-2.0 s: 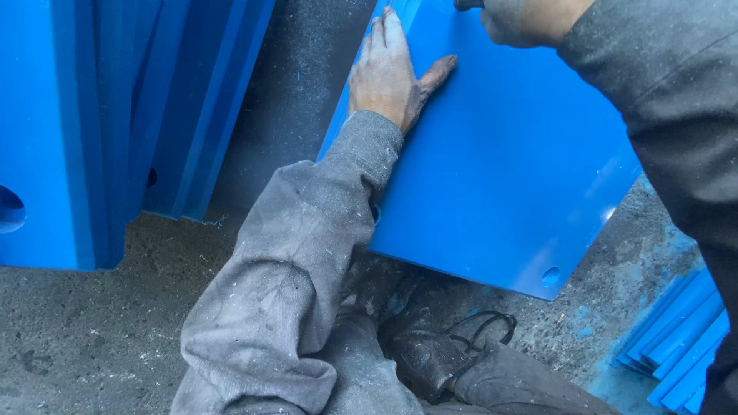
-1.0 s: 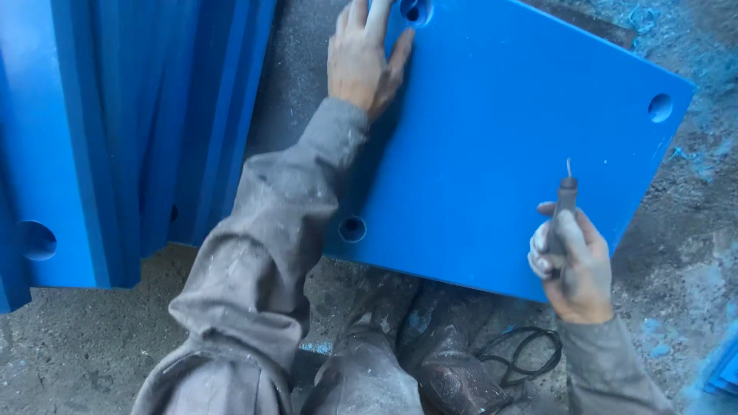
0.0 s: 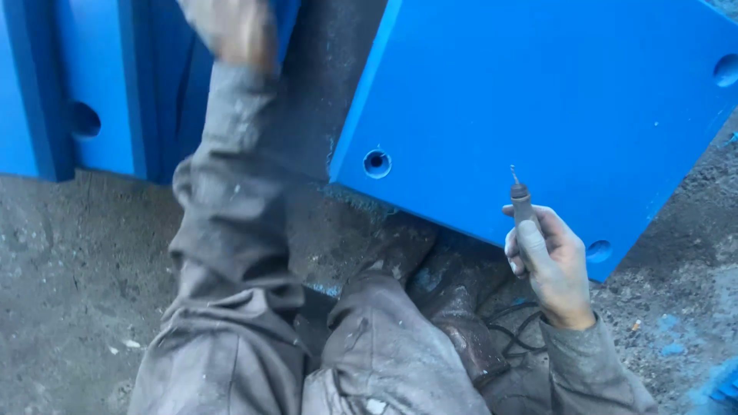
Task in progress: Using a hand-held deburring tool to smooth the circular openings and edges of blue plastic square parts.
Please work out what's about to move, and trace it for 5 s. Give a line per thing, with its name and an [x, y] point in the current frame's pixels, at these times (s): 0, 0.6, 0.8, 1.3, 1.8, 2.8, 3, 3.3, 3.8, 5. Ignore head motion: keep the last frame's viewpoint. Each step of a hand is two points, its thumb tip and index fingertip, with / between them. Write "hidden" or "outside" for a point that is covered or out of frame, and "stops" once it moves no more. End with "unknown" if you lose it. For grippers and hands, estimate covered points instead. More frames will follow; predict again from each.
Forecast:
hand-held deburring tool: [525, 219] [379, 153] [357, 138] [347, 149] [409, 151] [403, 184] [495, 202] [534, 266] [648, 284] [428, 66]
blue plastic plate with corner holes: [23, 98] [23, 98] [23, 98] [23, 98] [23, 98] [23, 98] [23, 98] [23, 98] [23, 98] outside
left hand: [227, 5]/[230, 11] [334, 118]/[344, 94] [342, 114]/[353, 90] [345, 115]/[355, 91] [347, 111]/[355, 88] [330, 120]/[338, 98] [363, 157]/[347, 127] [367, 161]/[352, 156] [217, 209]/[194, 189] [99, 295]/[66, 300]
right hand: [521, 220]/[507, 210] [388, 165]/[390, 145] [367, 143]/[362, 123] [354, 150]/[352, 136] [413, 167]/[424, 152] [405, 184]/[421, 175] [491, 216]/[483, 216] [531, 272]/[520, 265] [642, 273]/[636, 269] [392, 83]/[393, 78]

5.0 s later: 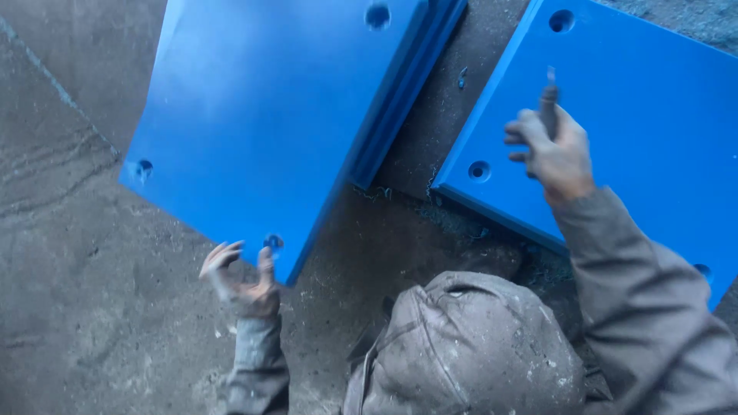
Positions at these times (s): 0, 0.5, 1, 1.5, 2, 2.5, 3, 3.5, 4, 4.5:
hand-held deburring tool: [549, 110] [435, 74] [635, 217] outside [706, 296] [713, 255] [723, 267] [683, 247] [724, 275] [717, 256]
blue plastic plate with corner holes: [271, 110] [278, 160] [462, 163] [632, 137] [616, 159] [597, 150] stops
left hand: [269, 244]/[244, 245] [211, 236]/[229, 240] unknown
right hand: [522, 118]/[518, 120] [422, 98]/[441, 85] [608, 217]/[619, 217] [721, 280]/[731, 283] [686, 284]/[697, 291] [713, 266]/[721, 257] [723, 278]/outside [701, 259]/[693, 253] [727, 277]/[730, 272] [693, 259]/[709, 251]

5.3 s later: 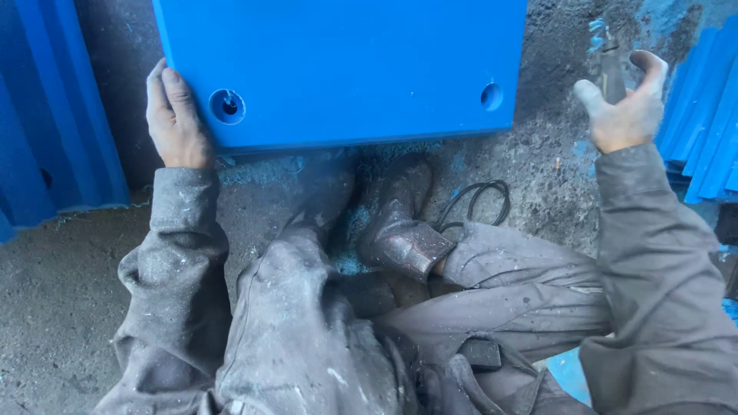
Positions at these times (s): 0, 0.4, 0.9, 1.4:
hand-held deburring tool: [611, 71] [349, 117] [221, 98] [276, 140]
left hand: [173, 72]/[173, 56] [207, 90]/[202, 64] [213, 84]/[210, 56] [216, 77]/[214, 48]
right hand: [584, 85]/[629, 62] [357, 133]/[347, 103] [236, 106]/[224, 89] [295, 151]/[282, 135]

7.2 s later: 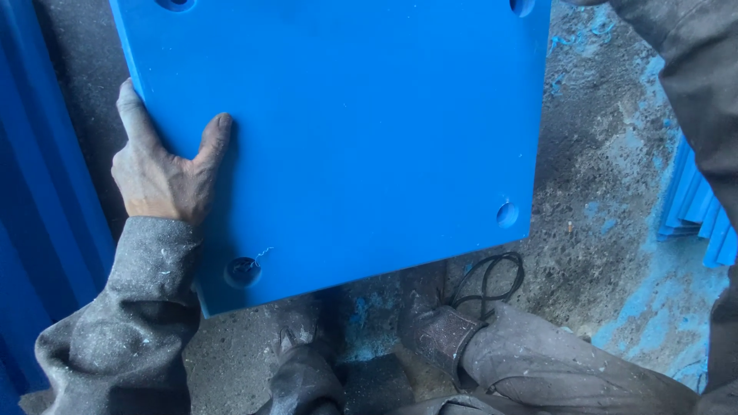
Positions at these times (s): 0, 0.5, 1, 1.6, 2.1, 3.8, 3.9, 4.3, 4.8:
hand-held deburring tool: hidden hidden hidden [594, 136] [594, 173] hidden [507, 178] [389, 278] [54, 192]
left hand: [220, 127]/[134, 82] [200, 132]/[122, 96] [236, 281]/[223, 261] [227, 266]/[225, 268] [225, 230]/[210, 224] outside outside outside outside

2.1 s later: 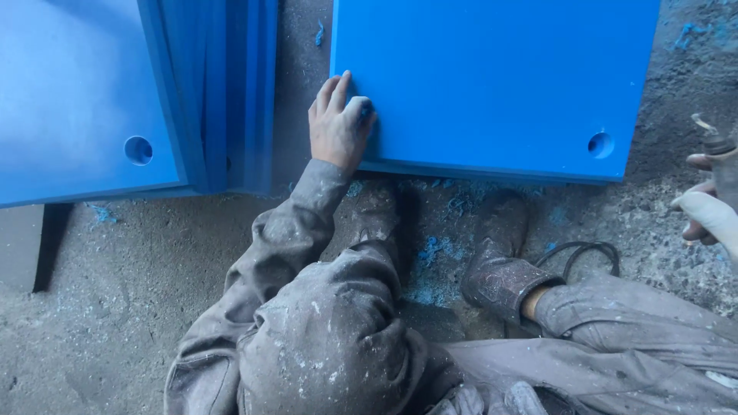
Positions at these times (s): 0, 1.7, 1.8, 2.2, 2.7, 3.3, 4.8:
hand-held deburring tool: [724, 161] hidden [617, 167] [489, 170] [290, 50] [588, 110] [659, 150]
blue plastic plate with corner holes: [81, 98] [33, 164] [29, 168] [78, 169] [176, 218] [357, 126] [470, 112]
left hand: [370, 114]/[363, 105] [141, 144]/[182, 191] [135, 144]/[177, 167] [197, 205]/[189, 217] [201, 354]/[209, 334] [223, 232]/[236, 227] [372, 103]/[330, 53]

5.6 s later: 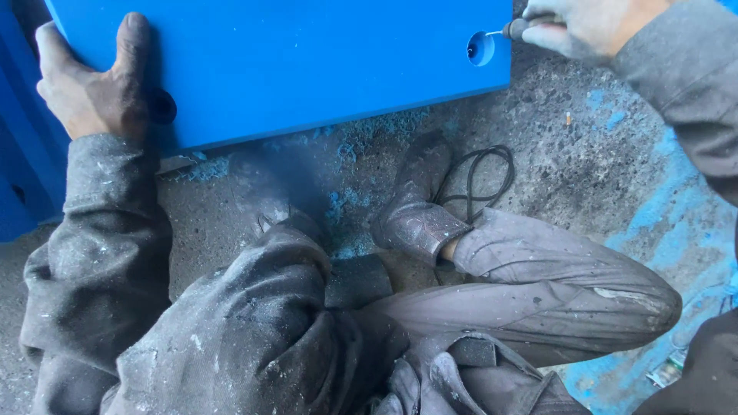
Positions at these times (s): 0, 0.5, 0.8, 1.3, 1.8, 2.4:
hand-held deburring tool: [525, 28] [493, 56] [532, 7] [540, 38] [185, 123] [226, 133]
left hand: [131, 52]/[89, 34] [142, 41]/[102, 44] [142, 46]/[111, 58] [107, 39]/[119, 58] [179, 50]/[188, 39] [210, 27]/[196, 16]
right hand: [523, 40]/[528, 28] [507, 65]/[496, 48] [525, 25]/[531, 7] [512, 41]/[503, 38] [195, 133]/[184, 109] [235, 150]/[228, 128]

